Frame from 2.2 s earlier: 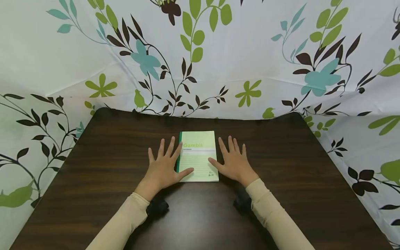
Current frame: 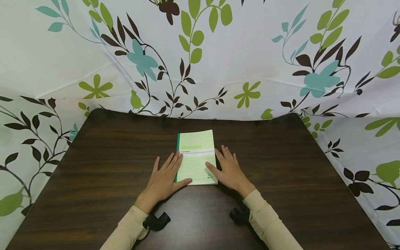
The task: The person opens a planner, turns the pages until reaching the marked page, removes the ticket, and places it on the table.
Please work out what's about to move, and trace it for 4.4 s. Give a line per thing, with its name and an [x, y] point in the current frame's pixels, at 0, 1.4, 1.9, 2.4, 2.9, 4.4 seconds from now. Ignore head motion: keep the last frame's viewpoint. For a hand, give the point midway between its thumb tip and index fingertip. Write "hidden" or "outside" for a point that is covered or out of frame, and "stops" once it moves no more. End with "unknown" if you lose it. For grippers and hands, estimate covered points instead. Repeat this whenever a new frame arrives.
green notebook planner: [197, 158] [193, 157] [185, 158] [181, 158] [177, 158] [176, 158]
right hand: [210, 157] [199, 143] [173, 164] [171, 171] [174, 171] [202, 165]

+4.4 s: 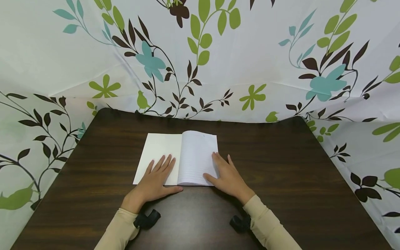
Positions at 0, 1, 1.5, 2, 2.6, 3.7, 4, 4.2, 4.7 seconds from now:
right hand: [207, 165] [199, 168] [205, 157] [173, 163] [171, 177] [201, 174] [197, 174] stops

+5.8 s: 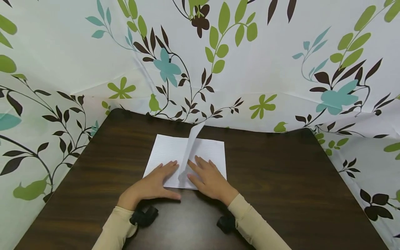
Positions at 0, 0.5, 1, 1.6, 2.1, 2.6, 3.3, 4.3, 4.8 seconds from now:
left hand: [174, 178] [157, 148] [185, 175] [185, 179] unknown
right hand: [185, 170] [182, 179] [189, 179] [200, 179] [200, 179] [197, 178] [202, 181] [206, 159] [189, 166]

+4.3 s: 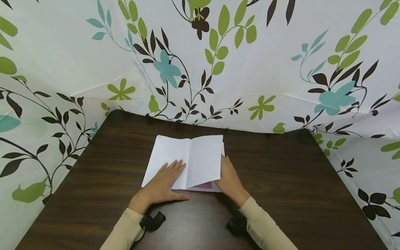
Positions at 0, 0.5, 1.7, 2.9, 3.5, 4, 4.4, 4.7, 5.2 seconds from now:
pink paper ticket: [204, 185] [204, 185] [204, 185] [199, 167] [199, 167] [199, 167] [198, 169] [198, 169] [205, 168]
left hand: [184, 182] [177, 173] [186, 174] unknown
right hand: [206, 160] [189, 167] [185, 179] [204, 154] [204, 155] [204, 158] [204, 154] [205, 153] [216, 151]

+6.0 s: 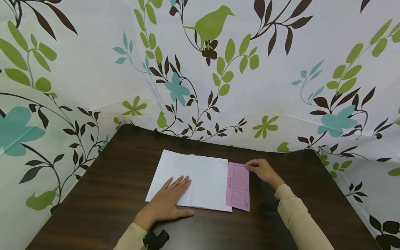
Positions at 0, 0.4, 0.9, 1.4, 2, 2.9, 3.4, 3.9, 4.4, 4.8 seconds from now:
pink paper ticket: [238, 186] [246, 190] [247, 189] [247, 189] [248, 189] [248, 183] stops
right hand: [245, 169] [250, 172] [251, 172] [251, 172] [251, 170] [245, 169] [218, 185] [217, 192] stops

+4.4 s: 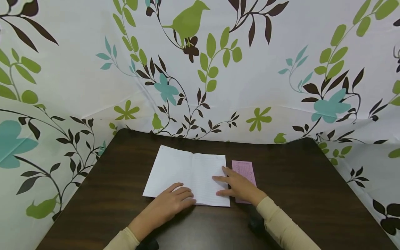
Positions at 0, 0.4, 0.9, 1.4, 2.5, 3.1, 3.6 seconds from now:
green notebook planner: [190, 177] [192, 177] [195, 176] [206, 178] [210, 179] stops
left hand: [188, 205] [159, 176] [158, 168] [184, 172] [198, 190] unknown
right hand: [214, 189] [215, 189] [216, 182] [224, 166] [225, 166] [218, 180] unknown

